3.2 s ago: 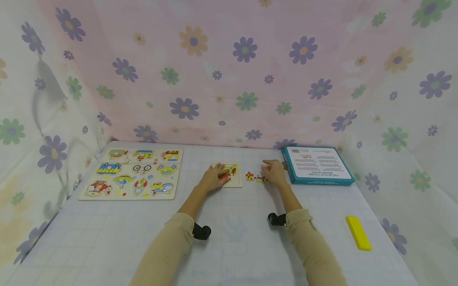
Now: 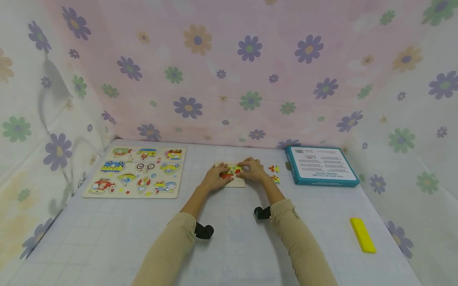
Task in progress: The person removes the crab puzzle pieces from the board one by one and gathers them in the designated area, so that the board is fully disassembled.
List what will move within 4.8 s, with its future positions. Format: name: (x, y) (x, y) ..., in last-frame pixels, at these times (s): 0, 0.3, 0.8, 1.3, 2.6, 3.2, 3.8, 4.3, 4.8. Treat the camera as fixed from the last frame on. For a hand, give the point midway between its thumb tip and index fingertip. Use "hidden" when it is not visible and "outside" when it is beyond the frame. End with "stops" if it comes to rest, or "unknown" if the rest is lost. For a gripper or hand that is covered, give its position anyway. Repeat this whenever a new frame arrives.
yellow corner puzzle piece with red claw: (238, 170) (239, 170) (238, 169) (238, 170) (237, 169) (237, 166) (254, 163) (273, 157) (272, 158)
left hand: (236, 174) (235, 174) (228, 168) (235, 172) stops
right hand: (241, 170) (242, 170) (242, 168) (242, 169) (243, 169) (243, 164) (260, 161) (281, 156) (280, 158)

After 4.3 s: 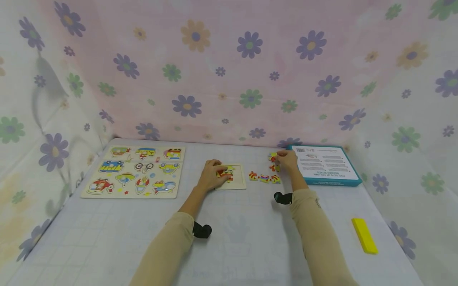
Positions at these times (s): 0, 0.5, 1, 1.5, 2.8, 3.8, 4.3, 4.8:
yellow-green edge puzzle piece: (230, 168) (230, 168) (230, 168) (228, 169) (259, 159) stops
right hand: (282, 155) (281, 157) (263, 155) (234, 169) (267, 160) (239, 170) (233, 178) (235, 178)

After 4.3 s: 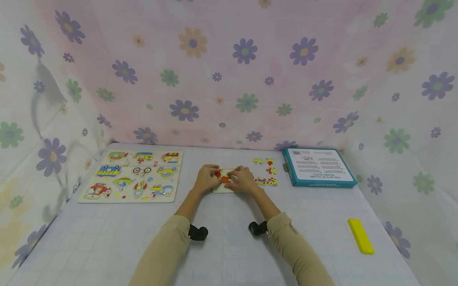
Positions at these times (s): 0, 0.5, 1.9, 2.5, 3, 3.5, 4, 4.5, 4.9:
orange crab body puzzle piece: (226, 180) (227, 179) (247, 171) (261, 172) stops
yellow puzzle piece with red crab legs: hidden (223, 181) (223, 181) (223, 181) (223, 181) (224, 181) (232, 178) (244, 171) (251, 168)
right hand: (230, 181) (232, 181) (252, 171) (267, 171) (248, 170) (228, 184) (237, 178) (248, 172) (254, 168)

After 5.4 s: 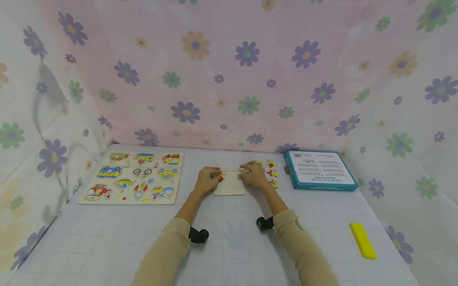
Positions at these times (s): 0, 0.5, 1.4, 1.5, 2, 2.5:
yellow corner puzzle piece with red claw: (221, 177) (221, 178) (242, 164) (245, 162) (250, 163) (250, 164)
right hand: (243, 171) (225, 179) (247, 162) (250, 161) (253, 163) (255, 163)

